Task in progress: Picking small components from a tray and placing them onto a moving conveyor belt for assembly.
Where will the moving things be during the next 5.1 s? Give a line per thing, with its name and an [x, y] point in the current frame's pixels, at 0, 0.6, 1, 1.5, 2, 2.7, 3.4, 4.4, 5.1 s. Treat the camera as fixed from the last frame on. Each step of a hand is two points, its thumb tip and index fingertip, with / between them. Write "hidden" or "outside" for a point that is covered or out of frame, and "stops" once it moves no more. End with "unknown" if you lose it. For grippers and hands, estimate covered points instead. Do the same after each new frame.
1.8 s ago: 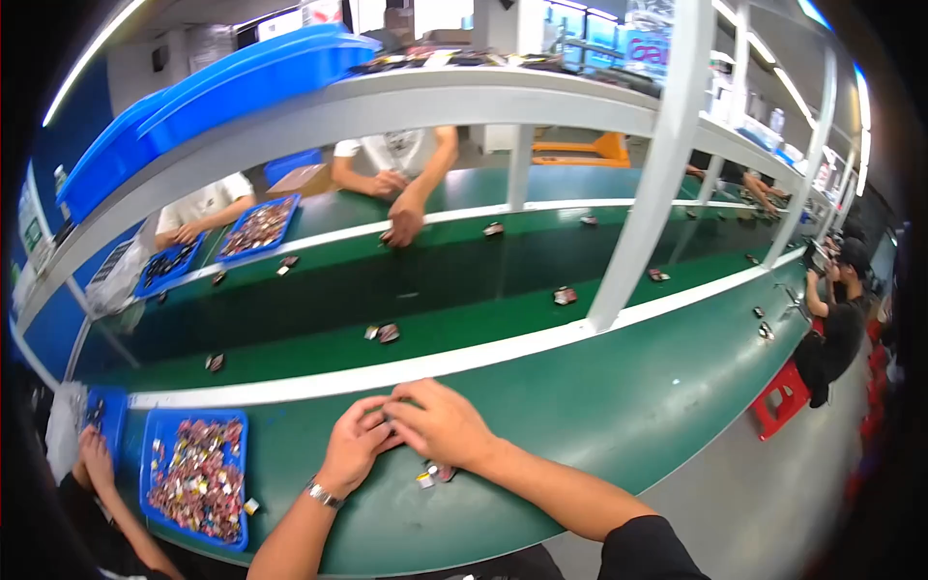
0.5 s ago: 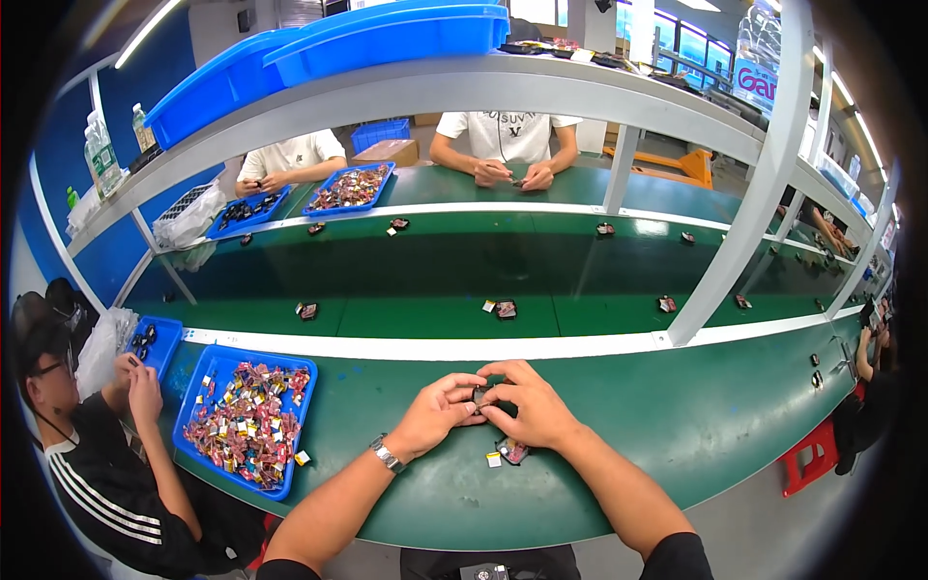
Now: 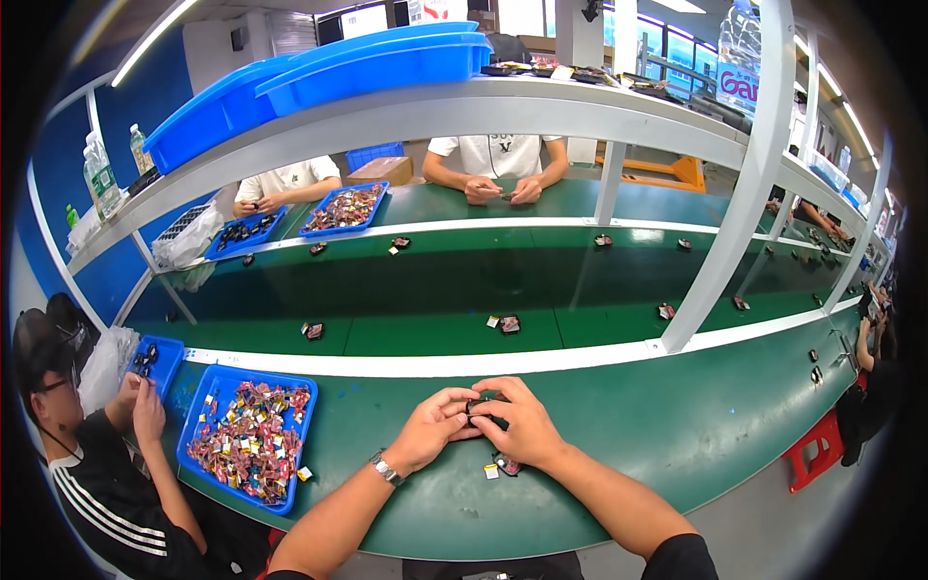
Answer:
small black module with pink circuit board: [476, 410] [481, 408] [482, 404] [489, 403] [484, 404] [465, 409] [468, 413] [569, 331] [569, 331]
small black module with pink circuit board: [508, 323] [508, 323] [508, 323] [508, 323] [508, 323] [508, 323] [508, 323] [585, 319] [473, 435]
left hand: [465, 416]/[476, 395] [466, 410]/[474, 395] [463, 409]/[469, 392] [464, 410]/[473, 395] [463, 405]/[471, 391] [465, 406]/[472, 391] [463, 406]/[469, 392] [463, 407]/[472, 389] [471, 408]/[494, 407]
right hand: [480, 420]/[475, 411] [479, 421]/[472, 410] [476, 423]/[469, 411] [478, 422]/[472, 411] [479, 415]/[476, 404] [483, 414]/[480, 402] [482, 415]/[475, 405] [581, 326]/[600, 310] [494, 438]/[481, 383]

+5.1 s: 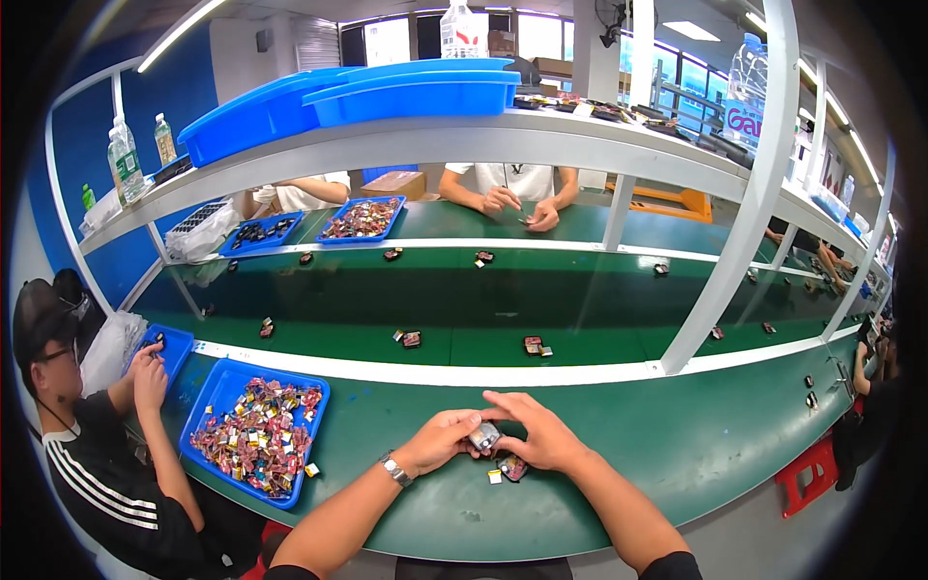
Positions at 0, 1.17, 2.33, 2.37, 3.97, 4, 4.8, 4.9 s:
small black module with pink circuit board: [486, 435] [495, 424] [496, 418] [497, 419] [487, 415] stops
left hand: [478, 417]/[499, 417] [480, 432]/[492, 414] [475, 422]/[486, 409] stops
right hand: [499, 446]/[489, 393] [490, 439]/[490, 433] [485, 433]/[481, 422] [485, 433]/[481, 422] [489, 426]/[488, 415] stops

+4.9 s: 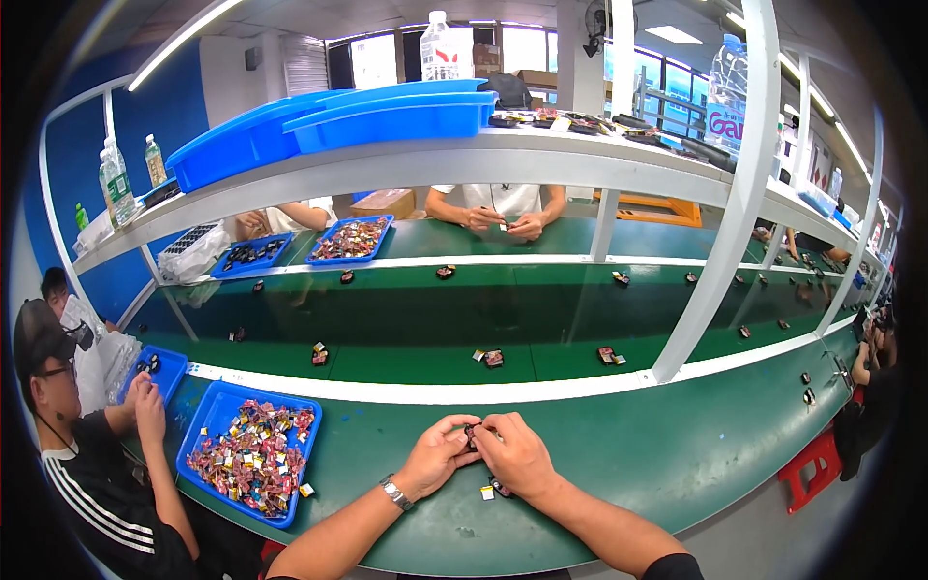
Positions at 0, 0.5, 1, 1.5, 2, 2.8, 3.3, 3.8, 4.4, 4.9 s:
small black module with pink circuit board: [473, 435] [483, 439] [491, 437] [498, 435] [509, 404] [595, 352] stops
small black module with pink circuit board: [493, 358] [493, 358] [493, 358] [493, 358] [493, 358] [523, 377] [467, 446] [477, 436] [483, 437] [488, 437]
right hand: [481, 441]/[481, 432] [479, 441]/[480, 433] [479, 437]/[481, 424] [482, 437]/[484, 424] [509, 398]/[508, 391] [520, 387]/[536, 357] [491, 457]/[480, 424] [488, 449]/[489, 442] [485, 452]/[482, 444] [481, 451]/[477, 442]

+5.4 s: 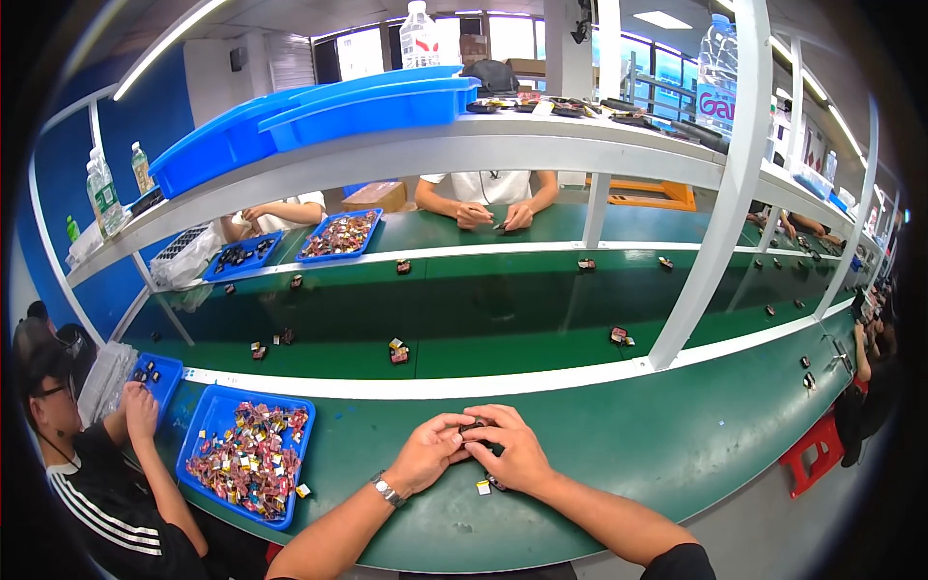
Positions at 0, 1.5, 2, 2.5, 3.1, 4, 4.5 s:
small black module with pink circuit board: [473, 431] [465, 430] [465, 432] [465, 433] [461, 427] [605, 331] [605, 331]
small black module with pink circuit board: [399, 352] [399, 352] [399, 352] [399, 352] [399, 352] [475, 349] [474, 424]
left hand: [459, 434]/[472, 420] [460, 433]/[468, 416] [462, 432]/[470, 417] [461, 432]/[470, 418] [454, 429]/[460, 411] [446, 413]/[455, 404] [457, 408]/[476, 421]
right hand: [471, 445]/[467, 434] [477, 441]/[473, 431] [481, 439]/[478, 431] [483, 439]/[473, 430] [470, 444]/[466, 424] [466, 364]/[491, 343] [487, 437]/[487, 405]

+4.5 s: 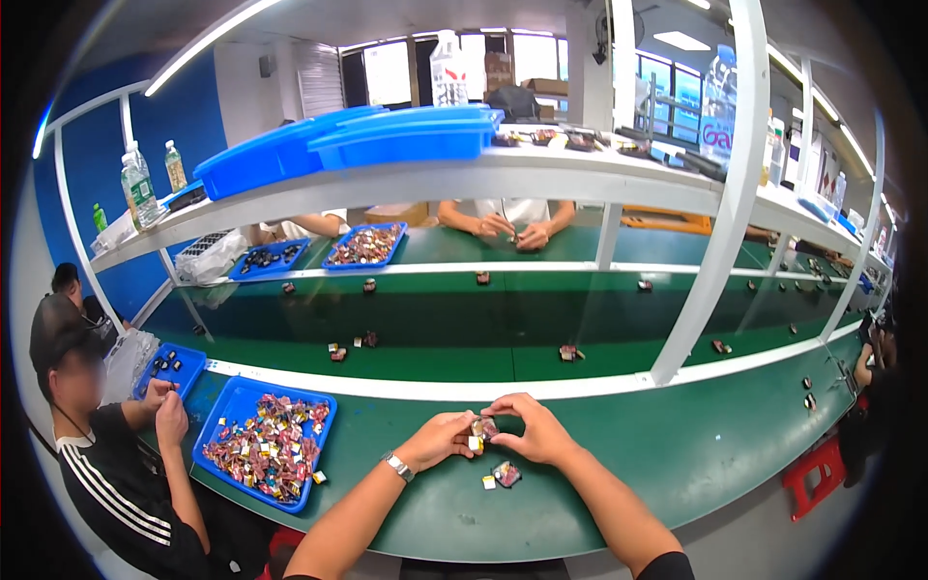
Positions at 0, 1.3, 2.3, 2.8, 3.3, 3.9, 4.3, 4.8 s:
left hand: [470, 414]/[486, 427] [476, 442]/[487, 426] [477, 440]/[487, 424] [473, 437]/[483, 424] stops
right hand: [495, 441]/[497, 412] [496, 453]/[491, 446] [488, 446]/[485, 439] [484, 445]/[479, 436] [483, 446]/[478, 434] [486, 438]/[483, 427] stops

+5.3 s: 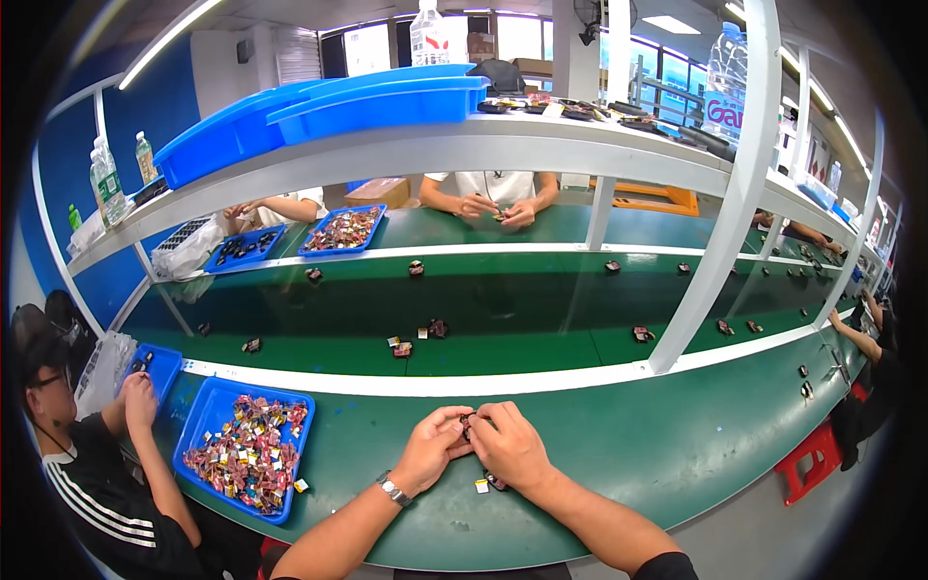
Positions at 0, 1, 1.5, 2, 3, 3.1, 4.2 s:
small black module with pink circuit board: [468, 426] [476, 424] [491, 397] [509, 383] [558, 340] stops
small black module with pink circuit board: [438, 328] [438, 328] [438, 328] [438, 328] [471, 418] [473, 419] [478, 413]
left hand: [463, 426]/[469, 413] [464, 428]/[468, 418] [457, 421]/[458, 404] [460, 403]/[464, 402] [470, 423]/[484, 418] [469, 425]/[482, 417] [468, 435]/[483, 419]
right hand: [476, 431]/[475, 422] [476, 428]/[475, 415] [500, 390]/[501, 382] [515, 341]/[521, 323] [492, 443]/[479, 413] [490, 444]/[478, 419] [485, 442]/[480, 434]

